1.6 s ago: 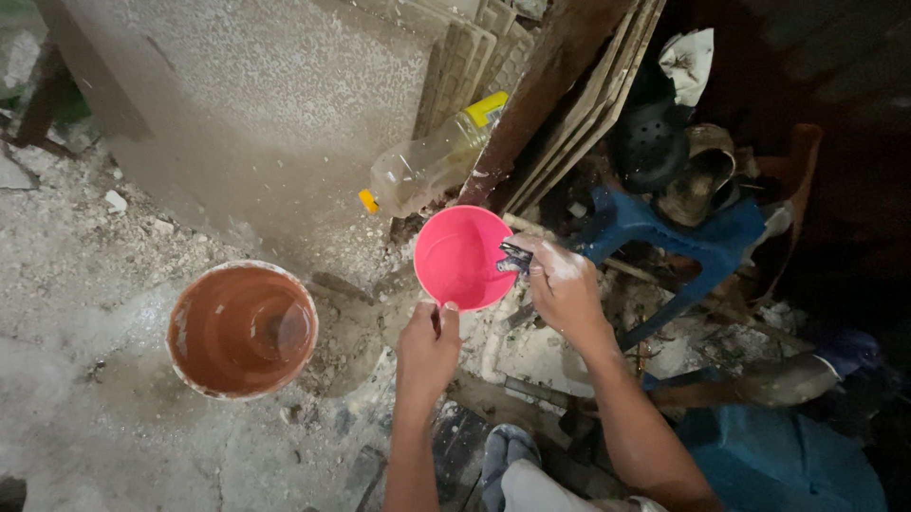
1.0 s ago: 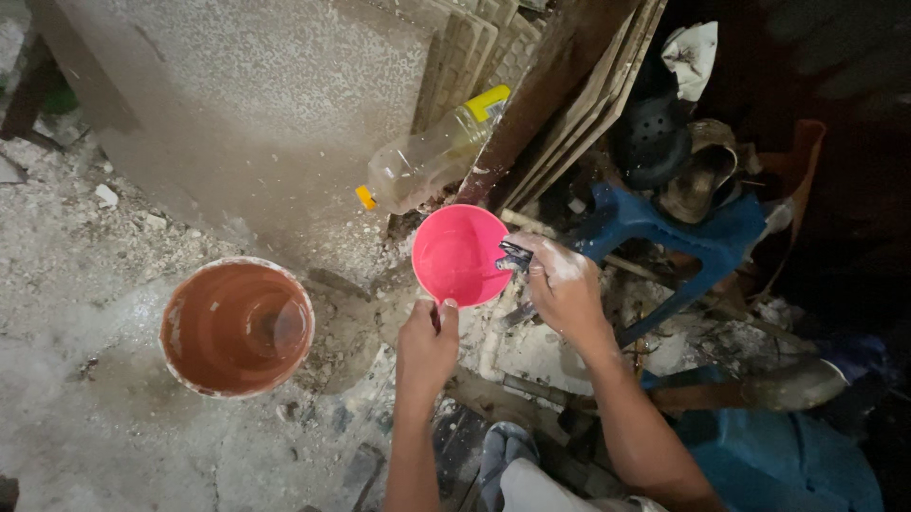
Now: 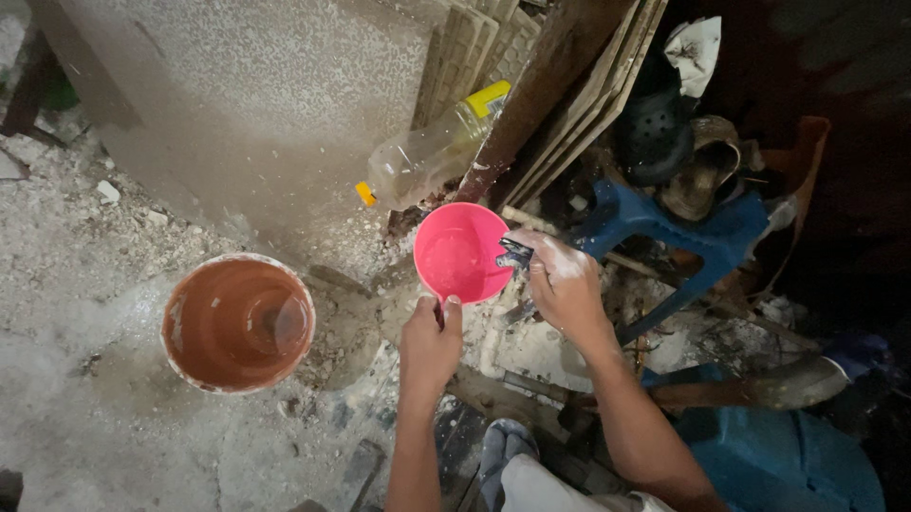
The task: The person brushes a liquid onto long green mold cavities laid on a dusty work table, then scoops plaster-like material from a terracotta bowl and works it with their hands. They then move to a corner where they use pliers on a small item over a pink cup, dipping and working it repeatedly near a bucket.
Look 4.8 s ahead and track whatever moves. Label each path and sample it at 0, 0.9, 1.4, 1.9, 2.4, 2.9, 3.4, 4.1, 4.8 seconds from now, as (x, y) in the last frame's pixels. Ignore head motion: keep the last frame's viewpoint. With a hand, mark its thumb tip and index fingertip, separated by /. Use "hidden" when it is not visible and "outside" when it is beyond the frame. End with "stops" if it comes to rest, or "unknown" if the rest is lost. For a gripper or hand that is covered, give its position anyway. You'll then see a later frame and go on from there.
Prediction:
pink plastic dipper cup: (464, 253) (467, 252) (464, 254) (469, 256) (472, 264) (459, 270) (448, 275) (462, 276) (476, 266)
left hand: (452, 299)/(443, 318) (455, 296)/(451, 314) (451, 294)/(447, 315) (452, 298)/(445, 318) (451, 305)/(443, 320) (440, 307)/(434, 316) (433, 312)/(429, 323) (443, 312)/(436, 320) (457, 307)/(450, 320)

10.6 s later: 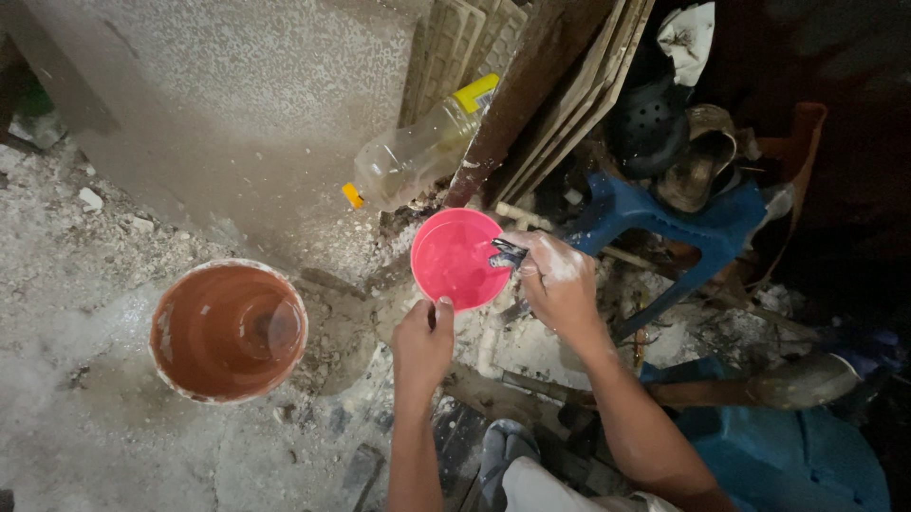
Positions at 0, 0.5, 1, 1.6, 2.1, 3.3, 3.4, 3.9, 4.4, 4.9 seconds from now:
right hand: (528, 255)/(510, 234) (527, 256)/(509, 233) (529, 251)/(508, 230) (527, 246)/(506, 225) (527, 237)/(509, 221) (527, 246)/(500, 222) stops

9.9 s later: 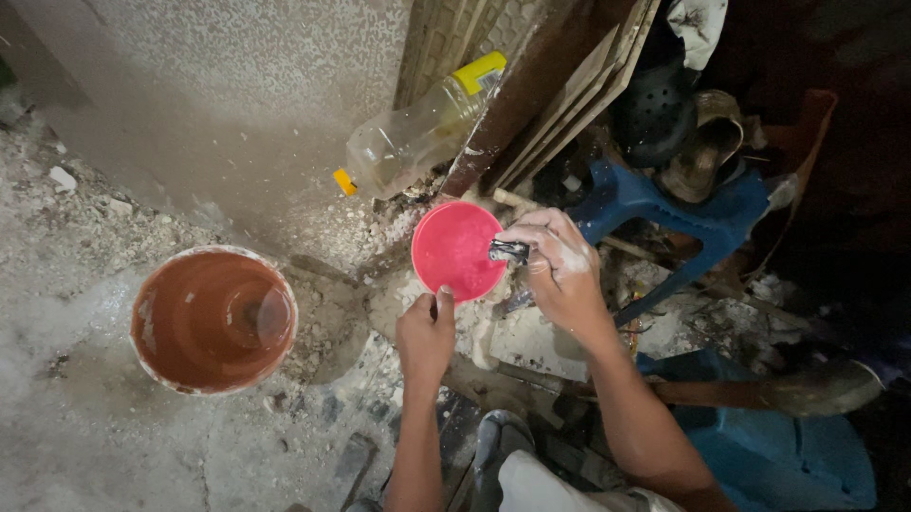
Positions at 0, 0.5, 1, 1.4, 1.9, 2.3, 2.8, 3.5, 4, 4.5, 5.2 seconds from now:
pink plastic dipper cup: (460, 252) (457, 250) (414, 263) (252, 323) (170, 400) (123, 423) (105, 405) (308, 269) (480, 261) (461, 252) (464, 252)
left hand: (445, 290)/(440, 314) (443, 292)/(438, 315) (402, 309)/(403, 325) (277, 371)/(282, 385) (213, 426)/(212, 447) (184, 438)/(181, 456) (194, 419)/(182, 429) (320, 321)/(310, 321) (464, 313)/(449, 310) (455, 305)/(441, 301) (460, 306)/(446, 299)
right hand: (534, 251)/(507, 235) (543, 262)/(529, 277) (559, 353)/(551, 333) (368, 291)/(361, 302) (296, 318)/(285, 321) (297, 326)/(286, 323) (319, 335)/(302, 321) (541, 288)/(526, 275) (504, 231)/(522, 216) (520, 230)/(526, 220) (535, 233)/(515, 216)

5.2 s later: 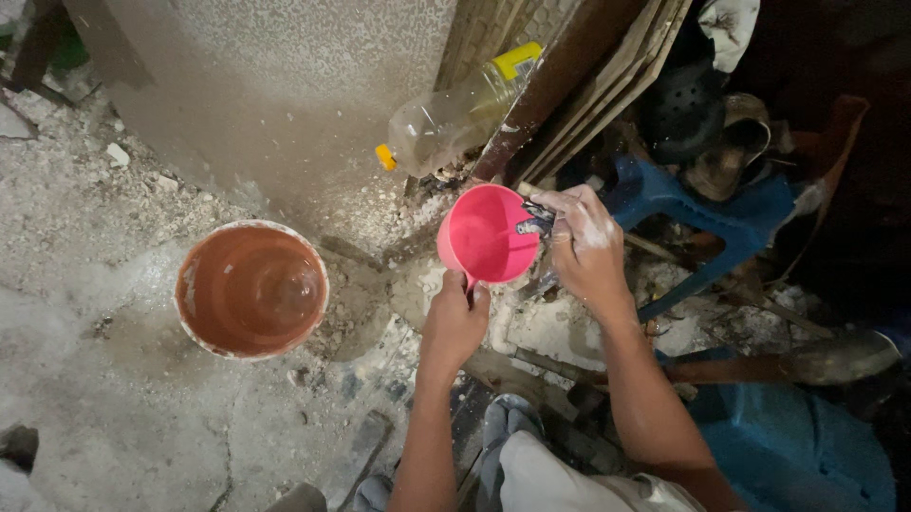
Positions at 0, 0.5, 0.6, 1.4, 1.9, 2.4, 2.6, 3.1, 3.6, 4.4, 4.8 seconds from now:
left hand: (483, 285)/(468, 279) (475, 283)/(462, 282) (475, 284)/(463, 282) (474, 285)/(463, 281) (472, 285)/(461, 287) (470, 285)/(461, 285) (468, 286)/(459, 287) stops

